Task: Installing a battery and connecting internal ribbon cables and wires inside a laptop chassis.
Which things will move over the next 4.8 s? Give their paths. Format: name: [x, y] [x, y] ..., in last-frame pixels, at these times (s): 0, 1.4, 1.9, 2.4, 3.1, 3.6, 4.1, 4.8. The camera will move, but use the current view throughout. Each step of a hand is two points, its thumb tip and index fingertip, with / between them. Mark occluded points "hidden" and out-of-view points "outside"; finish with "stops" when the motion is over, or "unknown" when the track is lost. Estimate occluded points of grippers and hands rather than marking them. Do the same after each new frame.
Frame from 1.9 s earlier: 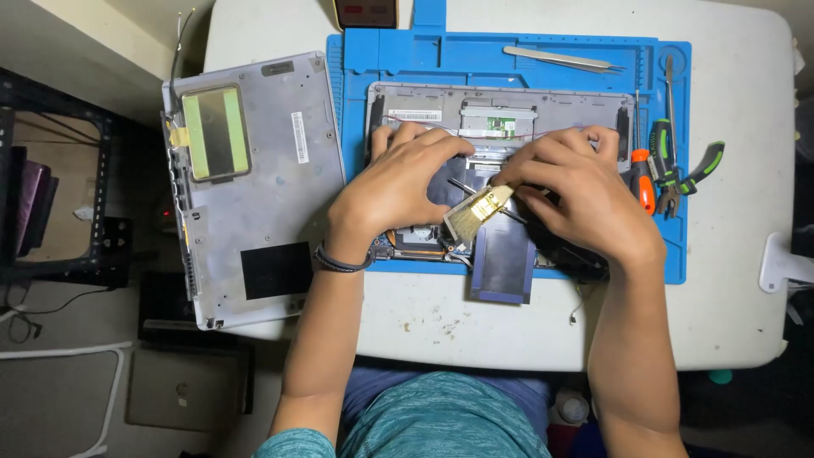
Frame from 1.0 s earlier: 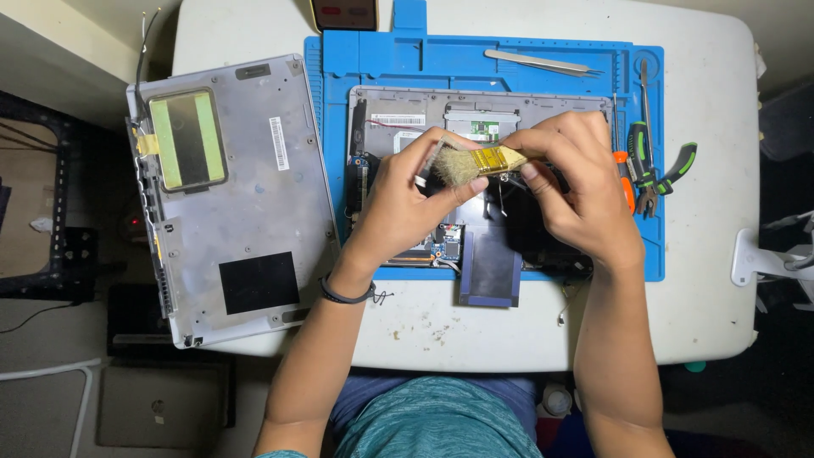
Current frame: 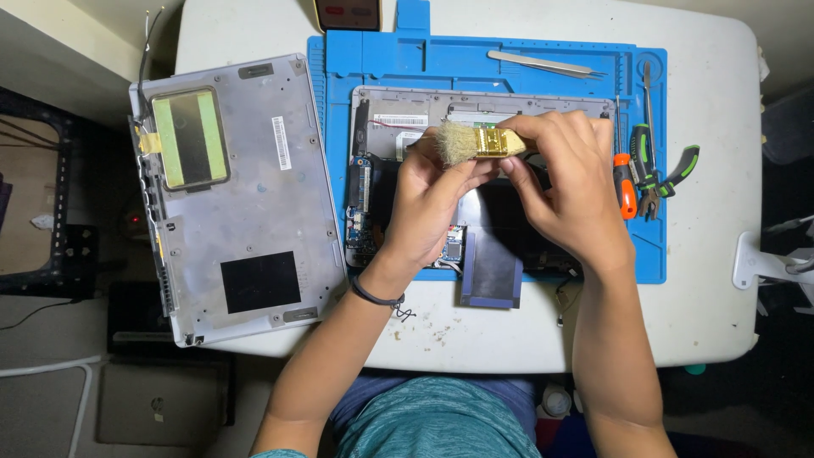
wooden paintbrush bunched with a thin screwdriver: [501, 141] [664, 104] [603, 123] [555, 151] [417, 169] [342, 159] [371, 155] [395, 164]
black and blue T-shaped laptop battery: [493, 206] [493, 206] [493, 206] [493, 206] [493, 206] [482, 199] [480, 196] [559, 153]
thin bent ribbon cable: hidden [391, 120] [352, 120] [340, 99] [383, 99] [310, 91] [316, 88] hidden
black cable with connector: hidden [552, 129] [493, 185] [482, 205] hidden hidden [388, 250] [468, 261]
left hand: [475, 160]/[472, 137] [394, 125]/[401, 118] [344, 112]/[354, 117] [353, 111]/[364, 115] [396, 131]/[416, 132] [308, 109]/[325, 123] [332, 110]/[348, 115] [395, 127]/[403, 115]
right hand: [505, 155]/[505, 134] [633, 110]/[641, 103] [583, 137]/[590, 136] [555, 167]/[545, 159] [515, 167]/[503, 123] [446, 228]/[451, 157] [441, 219]/[465, 157] [533, 151]/[577, 66]

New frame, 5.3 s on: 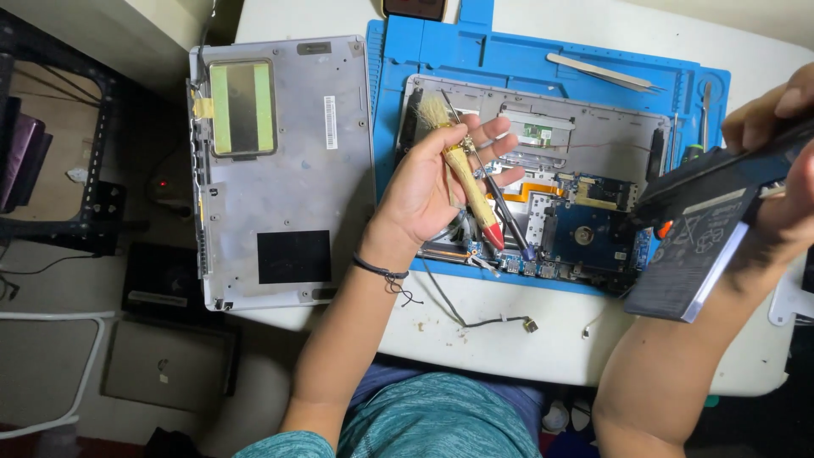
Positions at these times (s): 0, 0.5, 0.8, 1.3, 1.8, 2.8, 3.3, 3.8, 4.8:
wooden paintbrush bunched with a thin screwdriver: [463, 173] [478, 183] [443, 165] [407, 149] [407, 136] [434, 142] [450, 150] [497, 186] [519, 197]
black and blue T-shaped laptop battery: [719, 178] [679, 136] [615, 116] [565, 130] [553, 139] [545, 133] [547, 132] [537, 132] [538, 130]
thin bent ribbon cable: hidden hidden hidden hidden hidden hidden hidden [525, 143] [547, 158]
left hand: [463, 127]/[476, 124] [494, 142]/[498, 144] [468, 131]/[453, 128] [435, 114]/[418, 116] [436, 131]/[430, 129] [425, 156]/[428, 140] [443, 161]/[452, 124] [512, 217]/[500, 183] [526, 218]/[521, 183]
right hand: [805, 153]/[779, 116] outside/[787, 61] [774, 148]/[772, 34] [674, 150]/[685, 121] [639, 160]/[687, 118] [628, 151]/[685, 114] [628, 150]/[691, 109] [625, 148]/[674, 117] [614, 191]/[624, 171]

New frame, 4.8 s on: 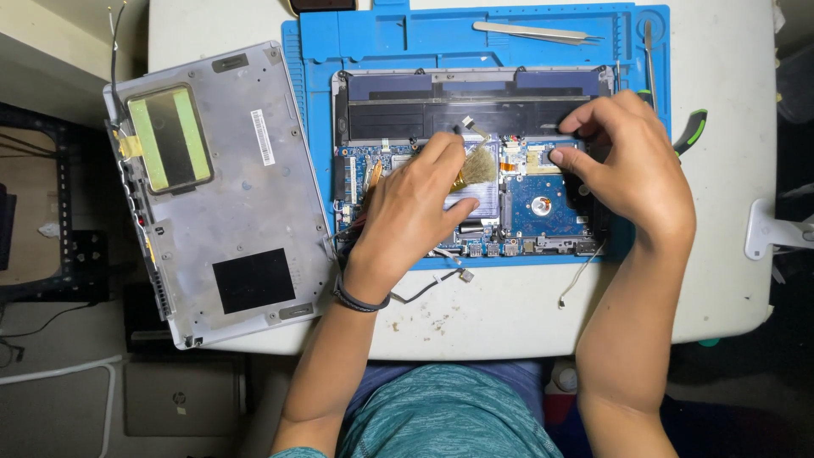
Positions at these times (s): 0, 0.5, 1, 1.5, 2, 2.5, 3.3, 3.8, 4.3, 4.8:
wooden paintbrush bunched with a thin screwdriver: [460, 179] [485, 178] [519, 204] [514, 195] [495, 161] [501, 140] [429, 153] [430, 163] [419, 171] [419, 171]
thin bent ribbon cable: [481, 134] [504, 131] [549, 167] [538, 163] [505, 113] [509, 90] [434, 124] [428, 113] [389, 101] [352, 89]
left hand: [473, 200]/[459, 165] [493, 196]/[475, 165] [487, 213]/[499, 200] [492, 208]/[497, 189] [494, 179]/[476, 156] [498, 158]/[477, 133] [425, 161]/[412, 161] [454, 166]/[412, 132] [428, 109]/[400, 79] [370, 109]/[350, 94]
right hand: [560, 154]/[566, 131] [543, 163]/[552, 143] [547, 177]/[543, 178] [549, 171]/[548, 158] [547, 164]/[546, 142] [546, 160]/[547, 144] [559, 135]/[562, 133] [598, 132]/[606, 120] [577, 147]/[586, 146] [590, 117]/[607, 109]

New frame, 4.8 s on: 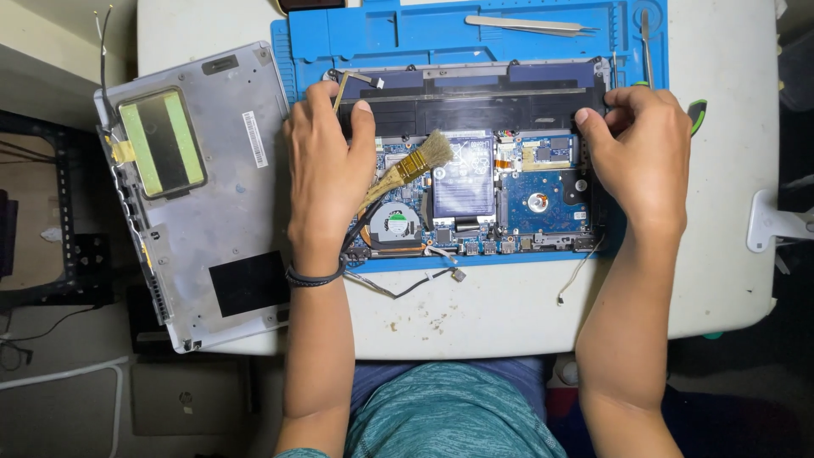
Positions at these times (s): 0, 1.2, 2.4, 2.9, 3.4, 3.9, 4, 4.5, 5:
thin bent ribbon cable: [341, 89] [366, 83] [367, 96] [363, 96] [349, 122] stops
left hand: [360, 110]/[340, 95] [380, 128]/[365, 102] [384, 136]/[364, 93] [390, 133]/[367, 98] [499, 180]/[487, 147] [496, 175]/[494, 170] [493, 176]/[501, 162] [499, 176]/[503, 163] [492, 179]/[499, 149]
right hand: [585, 112]/[602, 103] [583, 105]/[600, 101] [578, 121]/[596, 97] [567, 123]/[601, 85] [568, 125]/[600, 90] [565, 139]/[597, 88] [563, 141]/[597, 89] [563, 145]/[598, 91] [569, 124]/[595, 101]

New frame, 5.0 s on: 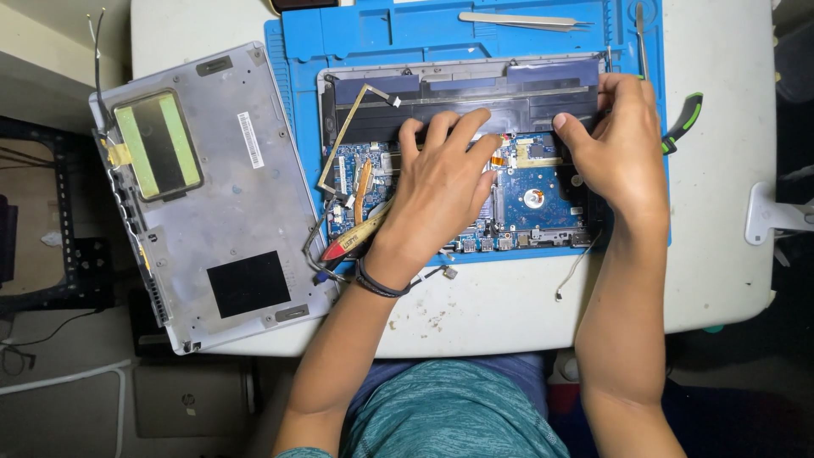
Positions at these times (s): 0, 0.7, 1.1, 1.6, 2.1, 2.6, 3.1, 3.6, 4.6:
left hand: [489, 174]/[495, 145] [487, 161]/[488, 136] [481, 156]/[489, 124] [486, 121]/[484, 70] [493, 115]/[481, 86] [479, 113]/[478, 91] [491, 109]/[482, 86] [500, 115]/[496, 82] [494, 138]/[498, 91]
right hand: [565, 118]/[590, 95] [513, 144]/[509, 127] [511, 135]/[510, 132] [513, 139]/[509, 144] [513, 138]/[512, 140] [512, 142]/[516, 146] [513, 143]/[517, 146] [512, 139]/[510, 139] [515, 141]/[509, 138]

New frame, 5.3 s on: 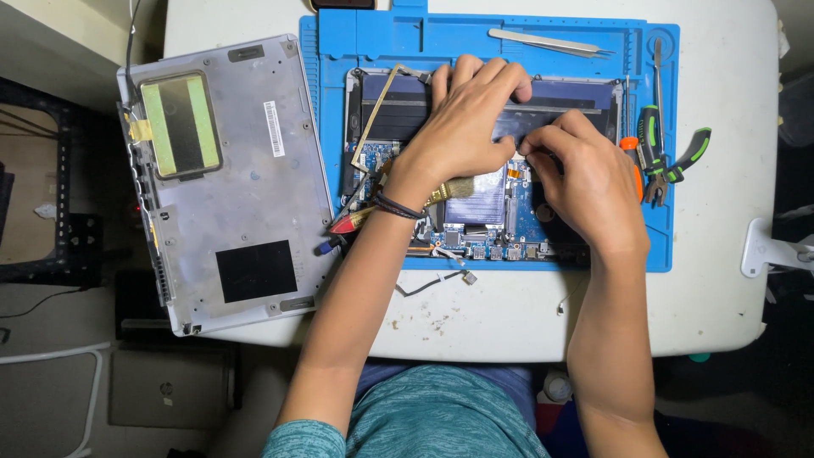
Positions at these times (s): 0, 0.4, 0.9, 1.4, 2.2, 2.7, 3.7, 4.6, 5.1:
left hand: [498, 138]/[520, 107] [495, 144]/[518, 111] [494, 143]/[517, 111] [494, 143]/[515, 114] [499, 144]/[516, 118] [503, 148]/[516, 122] [435, 146]/[422, 86] [379, 132]/[353, 72] [384, 130]/[360, 74]
right hand: [531, 152]/[528, 150] [534, 149]/[529, 158] [536, 151]/[520, 156] [535, 148]/[532, 158] [532, 207]/[548, 162] [542, 181]/[563, 143] [576, 139]/[609, 115] [576, 129]/[611, 126] [570, 136]/[612, 128]

